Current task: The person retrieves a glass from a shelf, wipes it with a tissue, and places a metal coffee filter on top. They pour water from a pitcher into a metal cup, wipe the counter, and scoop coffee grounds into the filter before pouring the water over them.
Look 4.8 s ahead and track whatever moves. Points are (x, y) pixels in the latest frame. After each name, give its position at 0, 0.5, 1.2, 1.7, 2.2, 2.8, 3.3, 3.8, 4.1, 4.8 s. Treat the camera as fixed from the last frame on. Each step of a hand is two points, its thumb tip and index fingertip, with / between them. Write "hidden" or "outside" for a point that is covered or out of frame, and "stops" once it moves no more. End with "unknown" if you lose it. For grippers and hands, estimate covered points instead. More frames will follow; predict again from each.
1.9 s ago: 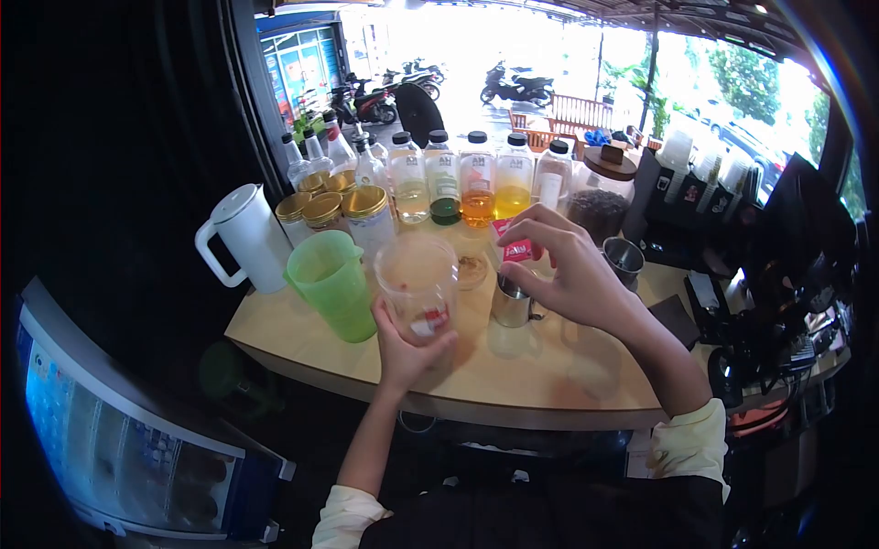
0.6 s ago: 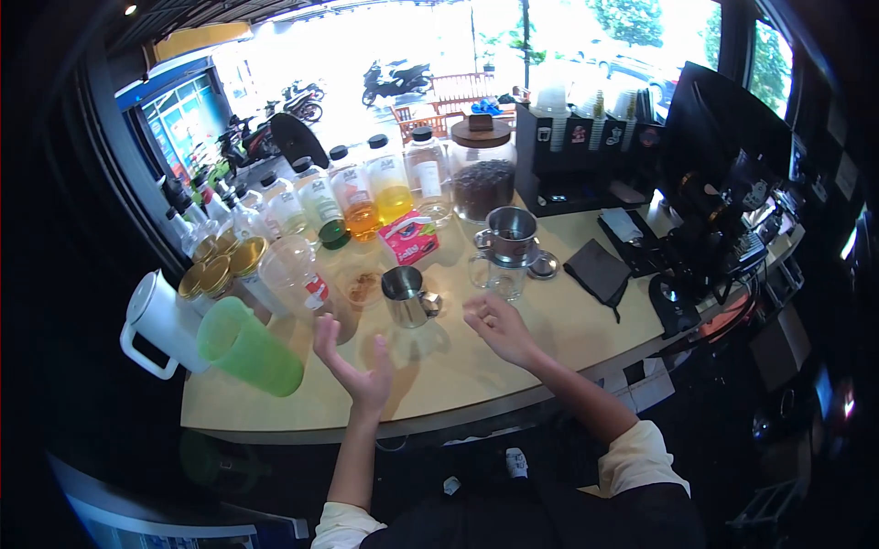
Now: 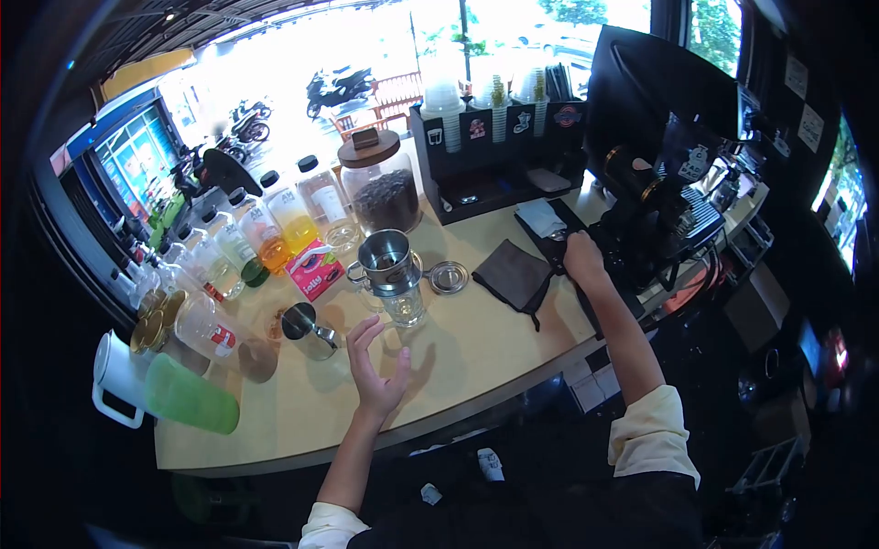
small steel pitcher: (309, 331) (309, 331) (309, 331) (309, 331) (300, 332) (333, 358) (444, 288) (435, 205) (415, 197) (405, 203)
metal spoon: (558, 236) (560, 235) (465, 282) (446, 285) (470, 295) stops
left hand: (403, 347)/(380, 322) (393, 345)/(366, 324) (365, 380)/(333, 366) (337, 390)/(305, 375) (279, 401)/(249, 381) (292, 361)/(271, 337) (382, 306)/(340, 261) (398, 299)/(364, 261) stops
right hand: (572, 245)/(571, 242) (570, 241)/(570, 240) (481, 297)/(468, 279) (447, 320)/(436, 298) (317, 337)/(326, 343) (360, 339)/(363, 351) (472, 256)/(480, 264) (459, 178)/(470, 183) (430, 170)/(440, 172) (411, 182)/(423, 179)

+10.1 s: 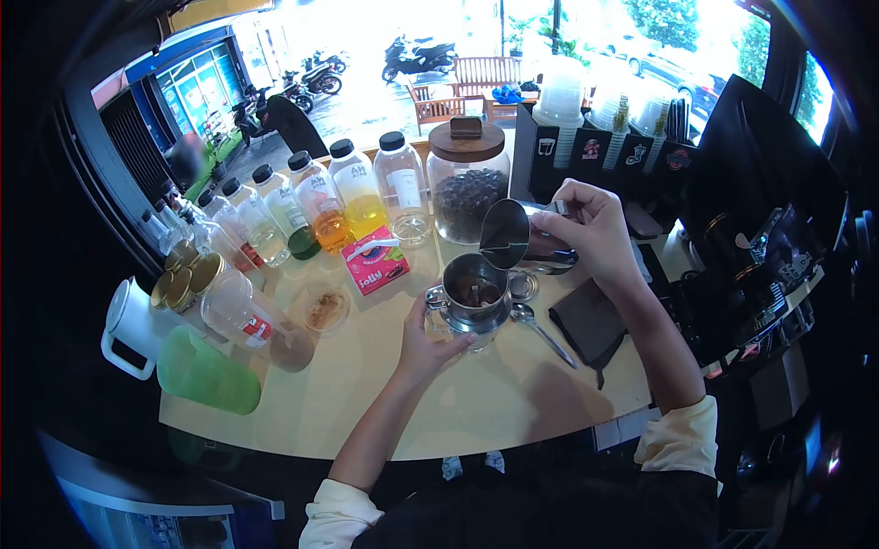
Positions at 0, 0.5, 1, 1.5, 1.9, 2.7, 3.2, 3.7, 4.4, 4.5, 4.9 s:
small steel pitcher: (523, 236) (520, 236) (524, 236) (527, 240) (552, 258) (532, 251) stops
metal spoon: (544, 335) (544, 335) (544, 335) (544, 335) (544, 335) (544, 335) (555, 321) (497, 270) (482, 278) (484, 270) (481, 283)
right hand: (535, 214)/(554, 219) (532, 212)/(552, 217) (536, 211)/(554, 216) (544, 213)/(561, 218) (579, 236)/(588, 245) (572, 259)/(575, 266) (574, 339)/(574, 333) (531, 269)/(526, 262) (521, 295)/(510, 282) (521, 289)/(513, 277) (516, 301)/(508, 287)

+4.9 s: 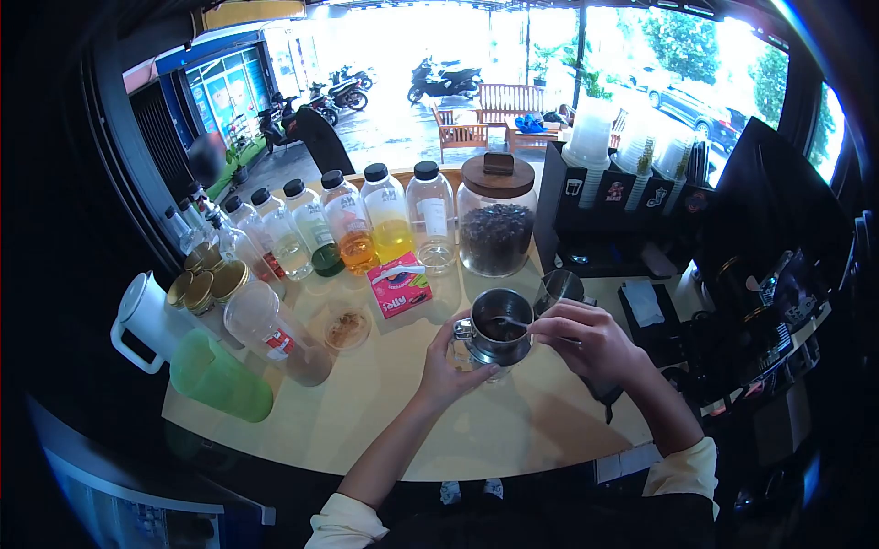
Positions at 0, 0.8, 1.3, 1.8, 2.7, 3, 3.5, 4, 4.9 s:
metal spoon: (523, 325) (535, 297) (529, 308) (527, 309) (525, 314) (521, 312) (518, 310) (519, 311) (530, 315)
right hand: (541, 338)/(536, 325) (556, 289)/(550, 286) (548, 319)/(541, 309) (544, 332)/(541, 319) (541, 339)/(535, 327) (536, 338)/(536, 328) (530, 334)/(532, 323) (528, 334)/(528, 323) (545, 329)/(538, 317)

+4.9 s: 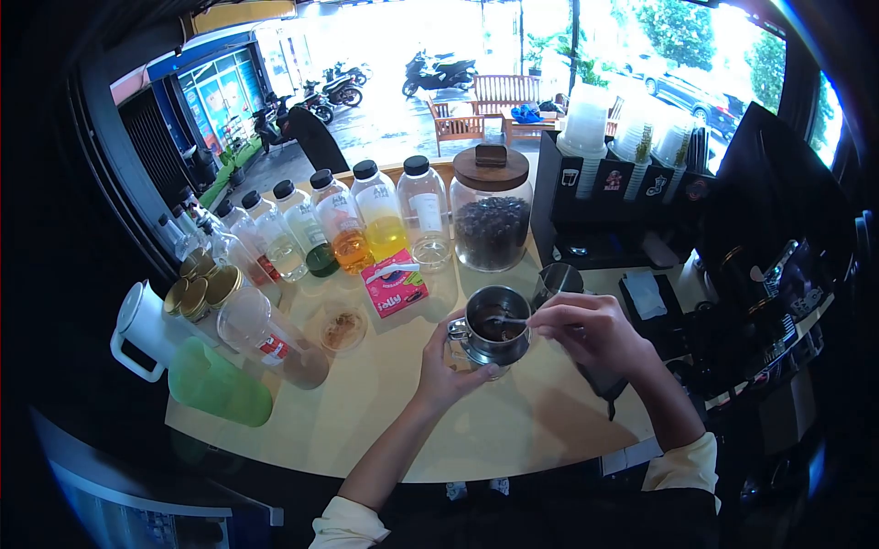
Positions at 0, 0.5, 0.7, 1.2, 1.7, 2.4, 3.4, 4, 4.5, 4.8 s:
left hand: (500, 365)/(471, 309) (498, 364)/(472, 309) (491, 364)/(469, 304) (488, 367)/(465, 299) (491, 361)/(471, 301) (480, 366)/(465, 291) (495, 369)/(484, 299) stops

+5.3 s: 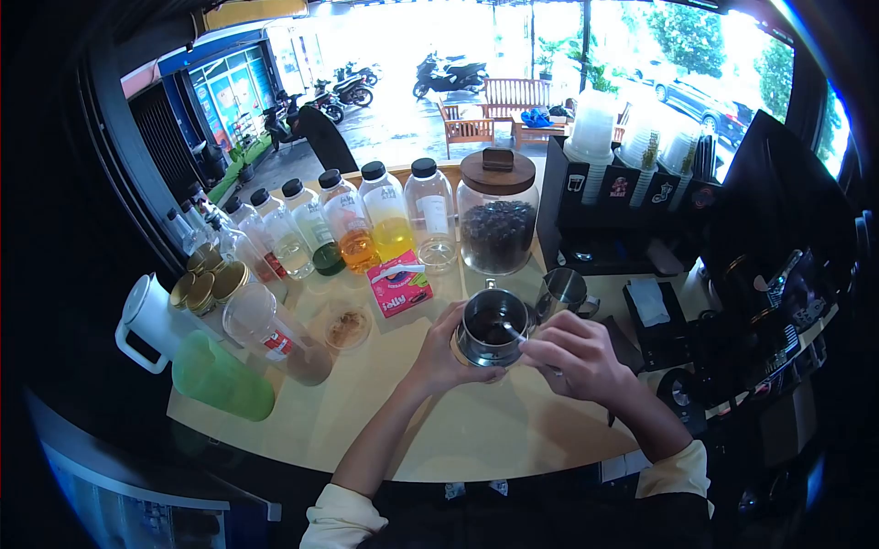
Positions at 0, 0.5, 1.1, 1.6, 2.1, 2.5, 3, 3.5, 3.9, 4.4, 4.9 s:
metal spoon: (518, 335) (517, 321) (515, 313) (521, 314) (518, 312) (526, 321) (519, 325) (521, 343) (513, 330) (513, 317) (467, 320)
metal coffee filter: (493, 327) (495, 329) (495, 329) (492, 329) (492, 329) (494, 330) (501, 335) (500, 335) (499, 335) (510, 353) (510, 353)
clear glass mug: (489, 372) (491, 373) (491, 372) (489, 374) (488, 373) (491, 374) (497, 377) (497, 381) (496, 382) (501, 390) (501, 390)
left hand: (500, 368)/(486, 301) (508, 369)/(485, 304) (508, 369)/(484, 306) (482, 375)/(491, 304) (480, 374)/(492, 305) (487, 377)/(493, 306) (508, 378)/(494, 312) (510, 375)/(493, 315) (508, 376)/(482, 309) (501, 330)/(507, 315) (465, 310)/(466, 297)
right hand: (530, 353)/(525, 340) (531, 334)/(529, 326) (532, 322)/(532, 314) (539, 330)/(534, 318) (531, 332)/(532, 316) (541, 333)/(541, 322) (532, 338)/(533, 329) (533, 357)/(532, 350) (525, 346)/(527, 335) (534, 332)/(534, 313) (585, 299)/(581, 306)

